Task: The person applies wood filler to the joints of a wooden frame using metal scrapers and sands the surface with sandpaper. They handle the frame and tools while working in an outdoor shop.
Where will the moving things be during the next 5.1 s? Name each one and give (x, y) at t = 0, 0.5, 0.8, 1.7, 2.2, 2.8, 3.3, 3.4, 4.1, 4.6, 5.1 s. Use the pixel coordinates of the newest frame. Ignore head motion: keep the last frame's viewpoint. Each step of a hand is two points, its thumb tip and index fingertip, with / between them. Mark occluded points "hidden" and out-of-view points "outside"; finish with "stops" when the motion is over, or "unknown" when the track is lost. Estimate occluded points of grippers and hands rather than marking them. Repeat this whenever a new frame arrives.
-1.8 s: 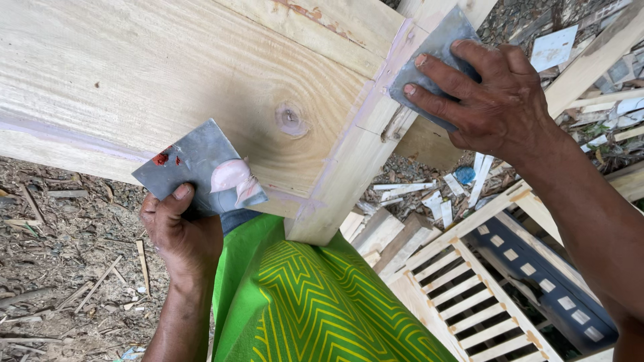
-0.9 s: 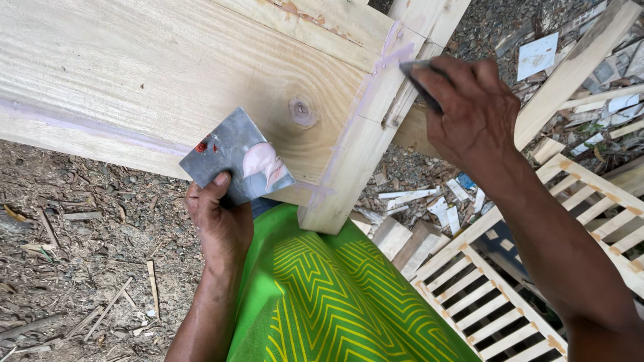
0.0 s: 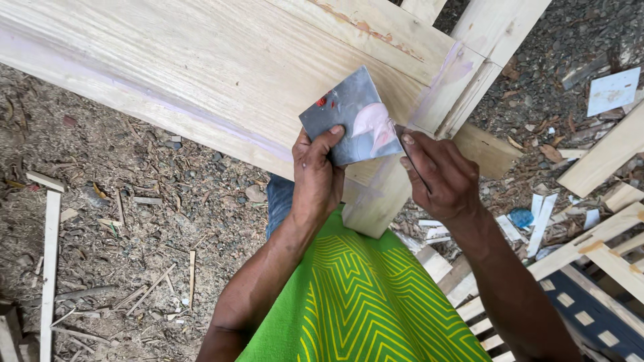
metal scraper with pink filler and red hardener: (352, 119) (327, 100) (307, 51) (248, 53) (287, 31) (317, 11) outside (193, 3) (184, 7) (177, 6) (168, 4)
plain gray metal scraper: (413, 158) (411, 162) (421, 124) (317, 151) (346, 125) (341, 79) (375, 72) (368, 79) (331, 73) (398, 99) (416, 111)
left hand: (337, 128)/(336, 112) (309, 114)/(310, 92) (293, 59)/(301, 50) (234, 59)/(240, 54) (270, 32)/(272, 32) (296, 21)/(295, 27) outside (170, 7)/outside (160, 9)/outside (154, 2)/(159, 1) (147, 2)/outside
right hand: (406, 154)/(409, 133) (413, 161)/(416, 140) (422, 128)/(427, 100) (316, 165)/(327, 134) (348, 141)/(349, 112) (325, 92)/(315, 70) (362, 98)/(352, 54) (354, 102)/(345, 55) (322, 99)/(314, 48) (374, 126)/(374, 78) (394, 135)/(396, 97)

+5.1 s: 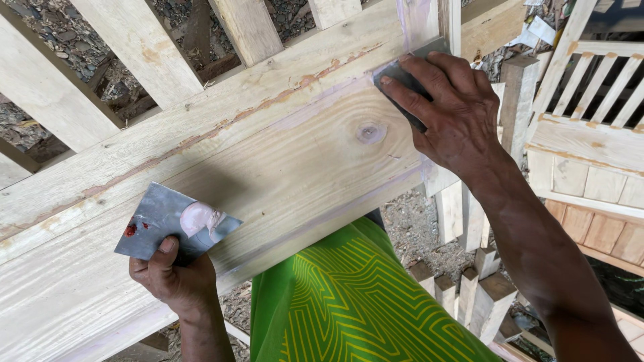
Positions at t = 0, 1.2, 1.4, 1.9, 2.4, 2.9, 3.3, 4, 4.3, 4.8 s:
metal scraper with pink filler and red hardener: (175, 223) (189, 214) (179, 221) (134, 254) (132, 266) (203, 285) (197, 276) (45, 277) (51, 280) (59, 279)
plain gray metal scraper: (416, 80) (314, 150) (283, 156) (339, 121) (220, 171) (306, 293) (291, 278) (224, 190) (237, 181) (232, 179)
left hand: (168, 242)/(165, 235) (181, 237)/(171, 215) (173, 243)/(164, 223) (128, 270)/(124, 261) (121, 294)/(112, 275) (206, 312)/(193, 293) (197, 303)/(189, 284) (33, 304)/(24, 288) (41, 304)/(36, 288) (41, 304)/(36, 282)
right hand: (412, 113)/(388, 91) (317, 178)/(274, 145) (290, 187)/(248, 154) (351, 144)/(334, 112) (239, 192)/(213, 158) (317, 305)/(284, 327) (315, 291)/(263, 315) (243, 213)/(191, 196) (251, 199)/(207, 188) (240, 201)/(198, 184)

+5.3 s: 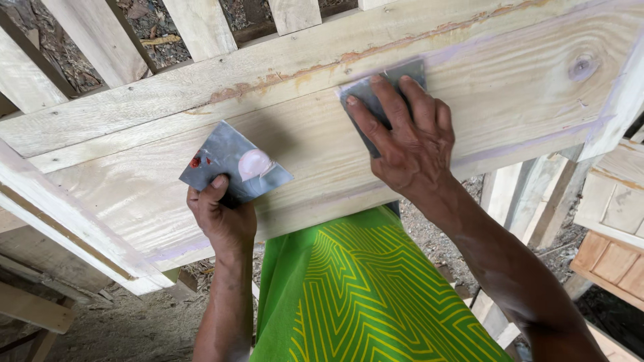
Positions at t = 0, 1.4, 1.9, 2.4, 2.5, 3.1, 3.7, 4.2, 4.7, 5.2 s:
metal scraper with pink filler and red hardener: (233, 165) (283, 134) (218, 116) (236, 137) (234, 137) (225, 148) (221, 147) (215, 148) (278, 155) (332, 136)
plain gray metal scraper: (384, 103) (363, 160) (378, 107) (391, 80) (390, 86) (497, 51) (544, 47) (582, 16) (617, 24) outside
left hand: (220, 179)/(215, 157) (269, 156)/(278, 144) (215, 147)/(208, 125) (223, 160)/(218, 139) (221, 161)/(217, 140) (211, 166)/(207, 149) (209, 165)/(208, 156) (201, 169)/(201, 162) (258, 168)/(258, 148) (310, 146)/(312, 124)
right hand: (383, 132)/(351, 101) (368, 180)/(326, 173) (379, 135)/(339, 114) (388, 118)/(352, 81) (389, 119)/(352, 85) (479, 78)/(465, 50) (532, 77)/(516, 43) (564, 57)/(548, 26) (599, 55)/(596, 23) (622, 41)/(619, 11)

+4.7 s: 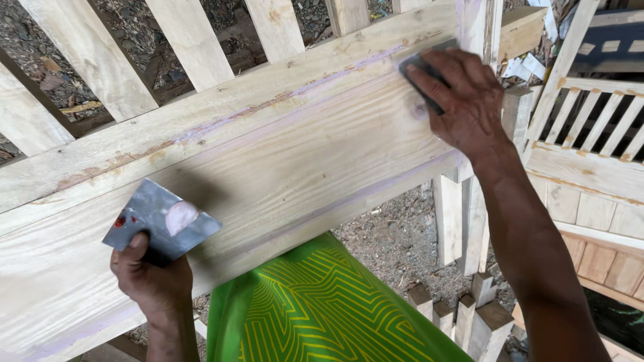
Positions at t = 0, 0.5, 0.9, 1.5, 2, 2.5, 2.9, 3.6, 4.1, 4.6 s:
metal scraper with pink filler and red hardener: (159, 221) (210, 196) (264, 185) (117, 255) outside outside outside outside stops
plain gray metal scraper: (433, 73) (458, 57) (464, 54) (248, 235) outside outside outside (26, 200) (31, 193) outside
left hand: (133, 240)/(136, 218) (184, 210)/(188, 188) (242, 197)/(252, 182) (97, 278)/(106, 250) outside outside outside outside outside outside
right hand: (431, 96)/(415, 74) (450, 82)/(434, 62) (456, 74)/(442, 55) (251, 231)/(224, 229) (12, 347)/outside (30, 355)/outside (18, 298)/outside (63, 221)/outside (34, 205)/outside (28, 232)/outside

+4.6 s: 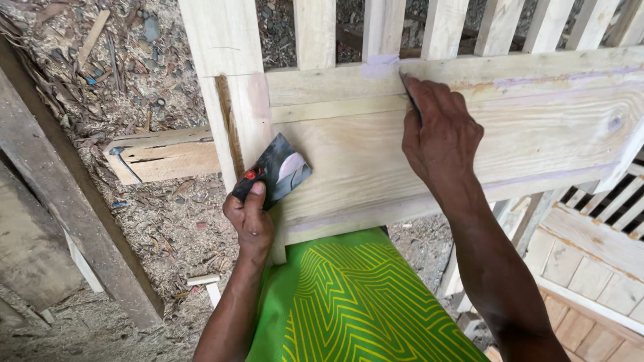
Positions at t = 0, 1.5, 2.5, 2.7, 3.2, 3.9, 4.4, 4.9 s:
metal scraper with pink filler and red hardener: (273, 173) (391, 113) (335, 132) (337, 143) (335, 145) (302, 161) (250, 183) (235, 188)
plain gray metal scraper: (411, 95) (499, 152) (459, 91) (454, 92) (457, 96) (424, 126) (383, 132) (356, 136)
left hand: (257, 184)/(265, 173) (375, 117)/(385, 112) (322, 147)/(323, 133) (324, 155)/(327, 147) (324, 157)/(327, 153) (287, 179)/(282, 163) (234, 202)/(232, 193) (216, 207)/(212, 195)
right hand: (409, 116)/(401, 80) (494, 148)/(496, 146) (448, 123)/(437, 82) (438, 120)/(430, 81) (454, 127)/(439, 86) (419, 155)/(401, 115) (382, 159)/(361, 117) (355, 159)/(332, 122)

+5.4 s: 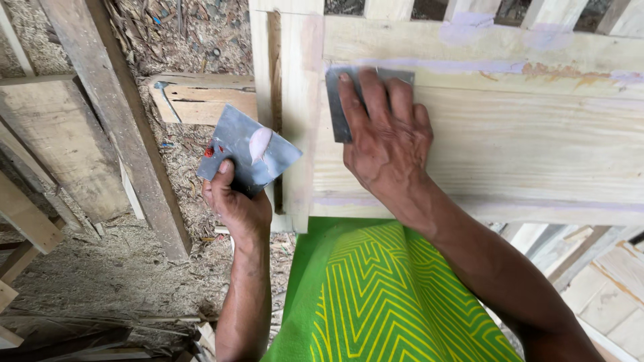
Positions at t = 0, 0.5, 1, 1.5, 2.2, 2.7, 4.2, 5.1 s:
metal scraper with pink filler and red hardener: (248, 152) (289, 125) (316, 115) (239, 117) (248, 145) (252, 152) (278, 146) (284, 143)
plain gray metal scraper: (369, 104) (374, 164) (359, 155) (390, 99) (377, 112) (375, 113) (443, 129) (499, 133)
left hand: (227, 166)/(228, 153) (268, 138)/(276, 119) (300, 135)/(311, 111) (213, 137)/(218, 114) (224, 158)/(229, 141) (225, 164)/(231, 146) (250, 156)/(255, 138) (259, 151)/(263, 137)
right hand: (362, 131)/(349, 80) (375, 166)/(349, 148) (354, 162)/(328, 146) (392, 138)/(363, 85) (370, 142)/(345, 92) (364, 148)/(344, 96) (424, 160)/(419, 114) (488, 159)/(480, 122)

